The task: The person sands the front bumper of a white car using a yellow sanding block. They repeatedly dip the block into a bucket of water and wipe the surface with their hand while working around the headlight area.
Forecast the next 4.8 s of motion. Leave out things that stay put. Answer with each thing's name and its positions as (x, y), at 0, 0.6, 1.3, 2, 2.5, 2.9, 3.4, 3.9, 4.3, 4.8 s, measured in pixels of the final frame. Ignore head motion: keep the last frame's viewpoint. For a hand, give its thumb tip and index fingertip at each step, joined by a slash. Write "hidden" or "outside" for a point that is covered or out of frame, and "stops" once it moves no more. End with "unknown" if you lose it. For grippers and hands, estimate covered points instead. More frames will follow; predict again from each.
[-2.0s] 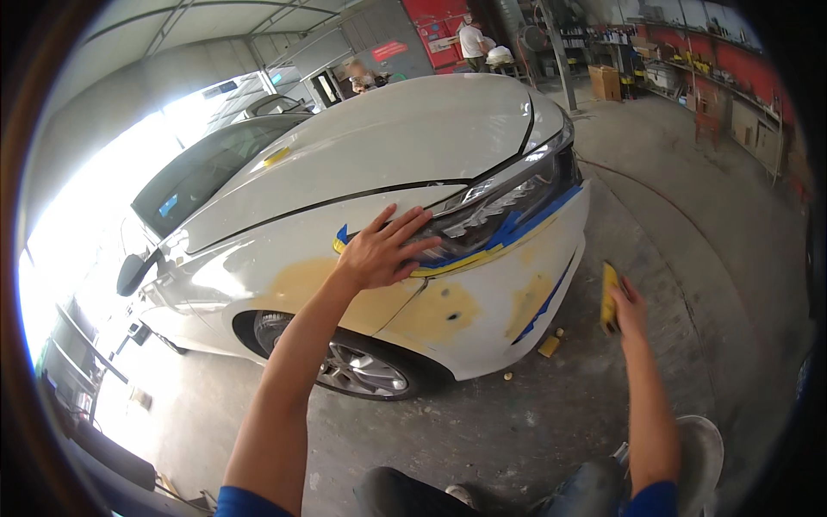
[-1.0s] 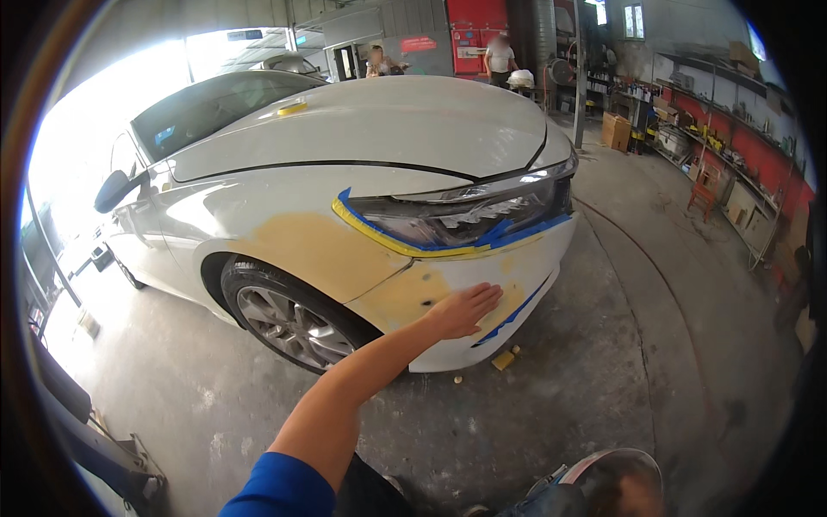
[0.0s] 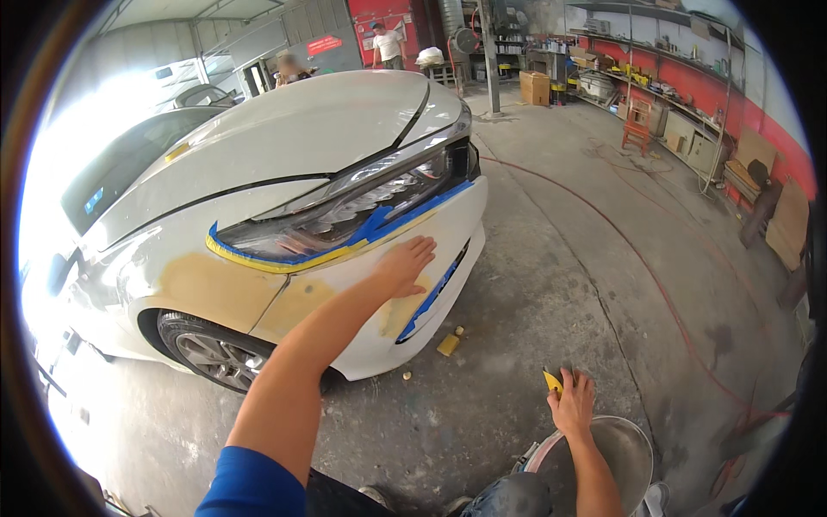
yellow sanding block with sandpaper: (554, 381) (548, 381) (550, 383) (553, 372) (389, 271) (391, 277) (412, 272) (388, 285) (419, 276) (414, 277)
left hand: (417, 293)/(426, 254) (379, 323)/(383, 281) (378, 303)/(394, 261) (328, 310)/(348, 276) (318, 314)/(340, 283) stops
right hand: (550, 394)/(563, 371) (546, 393)/(558, 371) (550, 394)/(562, 372) (541, 369)/(561, 346) (380, 258)/(422, 255) (387, 262)/(424, 263) (403, 257)/(434, 263) (388, 263)/(423, 266) (419, 278)/(439, 278) (398, 273)/(425, 267)

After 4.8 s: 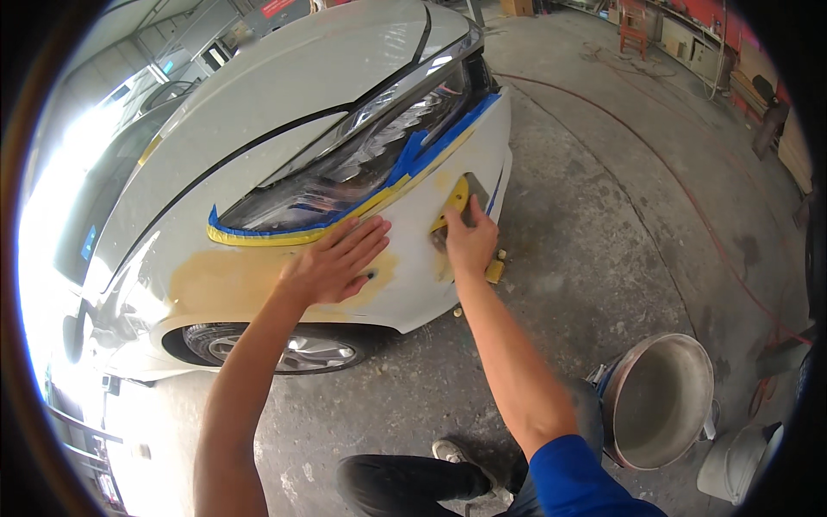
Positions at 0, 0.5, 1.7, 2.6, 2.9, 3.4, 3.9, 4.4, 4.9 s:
yellow sanding block with sandpaper: (459, 209) (447, 213) (450, 195) (671, 371) (660, 431) (655, 420) (694, 366) (725, 374) (714, 370)
left hand: (363, 278)/(383, 237) (364, 276)/(383, 235) (360, 276)/(381, 235) (382, 272)/(394, 227) (462, 231)/(460, 187) (426, 333)/(423, 302) (430, 352)/(424, 346) (447, 335)/(453, 329) (380, 325)/(388, 320)
right hand: (441, 209)/(468, 196) (435, 205)/(463, 199) (440, 181)/(469, 180) (685, 369)/(672, 358) (662, 437)/(677, 414) (646, 432)/(668, 409) (699, 368)/(695, 355) (738, 378)/(727, 372) (728, 373)/(719, 361)

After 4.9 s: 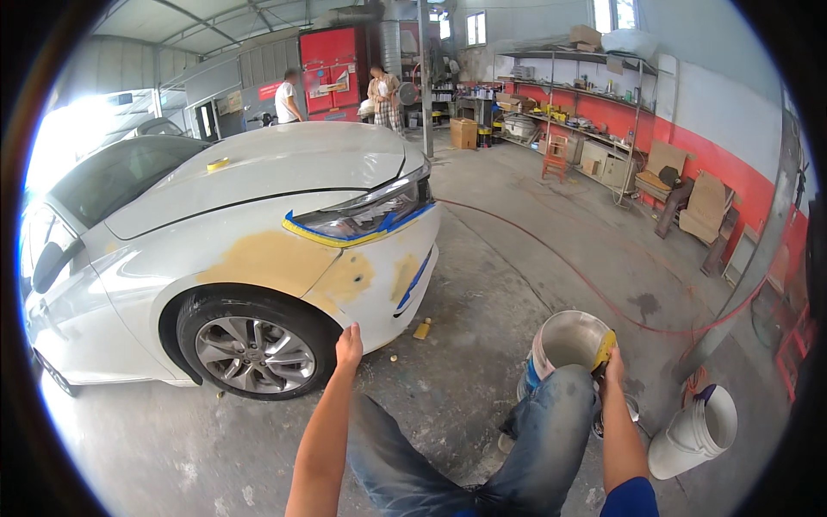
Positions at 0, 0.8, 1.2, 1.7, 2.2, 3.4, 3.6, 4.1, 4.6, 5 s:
yellow sanding block with sandpaper: (603, 353) (500, 303) (462, 315) (456, 332) (426, 312) (498, 257) (532, 274) (525, 271) (518, 268) (449, 293)
blue and white water bucket: (566, 354) (566, 354) (566, 354) (566, 354) (578, 335) (566, 325) stops
left hand: (358, 322)/(359, 330) (500, 311)/(492, 305) (462, 328)/(457, 324) (456, 338)/(455, 337) (432, 319)/(428, 318) (506, 271)/(485, 268) (484, 297)/(471, 266) (380, 297)/(394, 269) (381, 289)/(391, 264) (383, 288)/(387, 262)
right hand: (614, 347)/(607, 349) (499, 310)/(508, 295) (518, 451)/(520, 453) (528, 435)/(532, 436) (561, 327)/(565, 333) (502, 258)/(500, 250) (535, 269)/(533, 264) (563, 365)/(561, 361) (519, 273)/(505, 266) (446, 290)/(448, 271)

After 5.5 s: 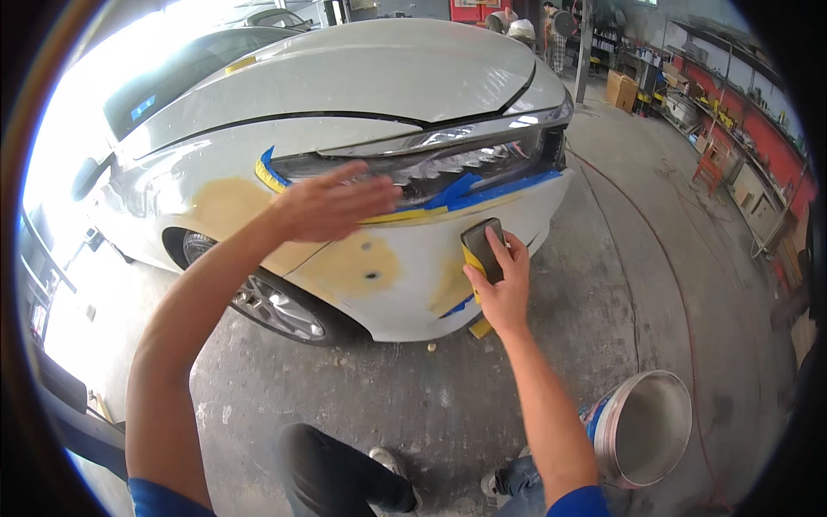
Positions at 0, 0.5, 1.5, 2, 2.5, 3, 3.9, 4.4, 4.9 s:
yellow sanding block with sandpaper: (482, 255) (461, 248) (451, 253) (480, 247) (494, 235) (525, 217) (533, 214) (504, 213) (499, 214)
left hand: (355, 231)/(392, 204) (346, 217)/(387, 192) (342, 217)/(382, 192) (334, 219)/(372, 192) (331, 216)/(367, 192) (332, 216)/(368, 194) (336, 214)/(374, 191) (331, 213)/(369, 190) (329, 215)/(366, 191)
right hand: (468, 269)/(488, 231) (434, 250)/(466, 224) (435, 258)/(459, 227) (473, 247)/(496, 226) (495, 224)/(513, 210) (519, 213)/(533, 196) (515, 211)/(531, 193) (498, 221)/(511, 198) (495, 219)/(509, 196)

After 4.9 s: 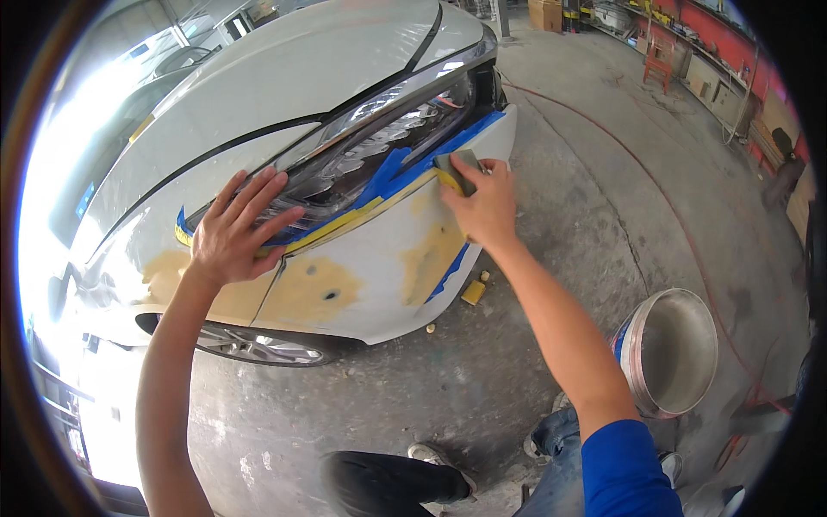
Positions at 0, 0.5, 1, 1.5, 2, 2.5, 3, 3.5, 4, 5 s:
yellow sanding block with sandpaper: (456, 177) (515, 264) (662, 361) (653, 376) (517, 218) (495, 286) (470, 233) (453, 256) (475, 237) (465, 237)
left hand: (274, 244)/(299, 207) (284, 241)/(303, 203) (486, 200)/(471, 159) (410, 273)/(421, 230) (415, 276)/(429, 237) (444, 281)/(454, 240) (367, 280)/(395, 245) (369, 281)/(395, 247) unknown
right hand: (453, 183)/(462, 154) (506, 263)/(513, 224) (656, 355)/(659, 340) (655, 384)/(651, 369) (527, 252)/(519, 216) (491, 274)/(506, 260) (455, 239)/(471, 218) (450, 256)/(463, 232) (457, 252)/(470, 228) (453, 246)/(461, 224)

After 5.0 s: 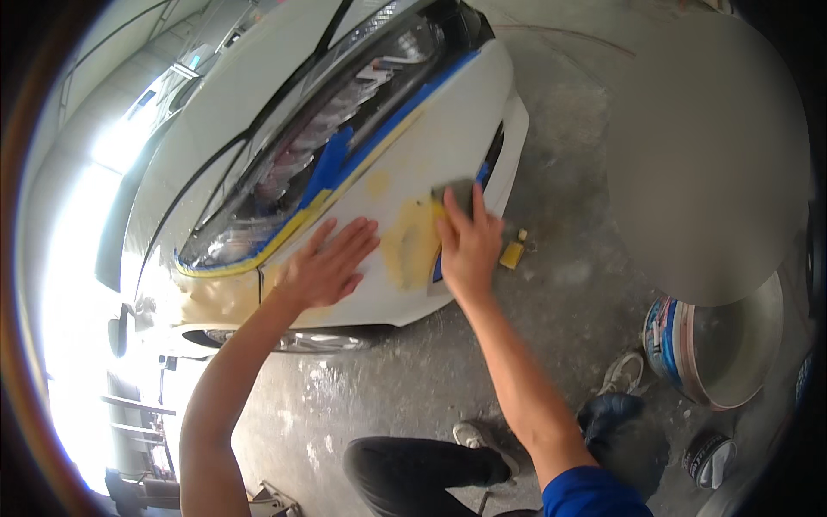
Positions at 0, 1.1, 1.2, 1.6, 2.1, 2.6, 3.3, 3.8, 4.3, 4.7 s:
yellow sanding block with sandpaper: (454, 207) (497, 262) (499, 257) (471, 205) (452, 250) (433, 265) (455, 231) (436, 205) (428, 224) (430, 208)
left hand: (357, 273)/(374, 233) (443, 245)/(449, 199) (438, 263)/(449, 218) (350, 258)/(373, 219) (354, 257)/(377, 217) (357, 258)/(379, 218) (383, 283)/(394, 237) (345, 273)/(359, 231) stops
right hand: (442, 219)/(446, 193) (505, 242)/(515, 229) (505, 237)/(514, 224) (455, 214)/(471, 185) (437, 249)/(455, 221) (418, 279)/(435, 243) (437, 235)/(457, 198) (415, 223)/(428, 185) (413, 234)/(425, 196) (413, 230)/(427, 190)

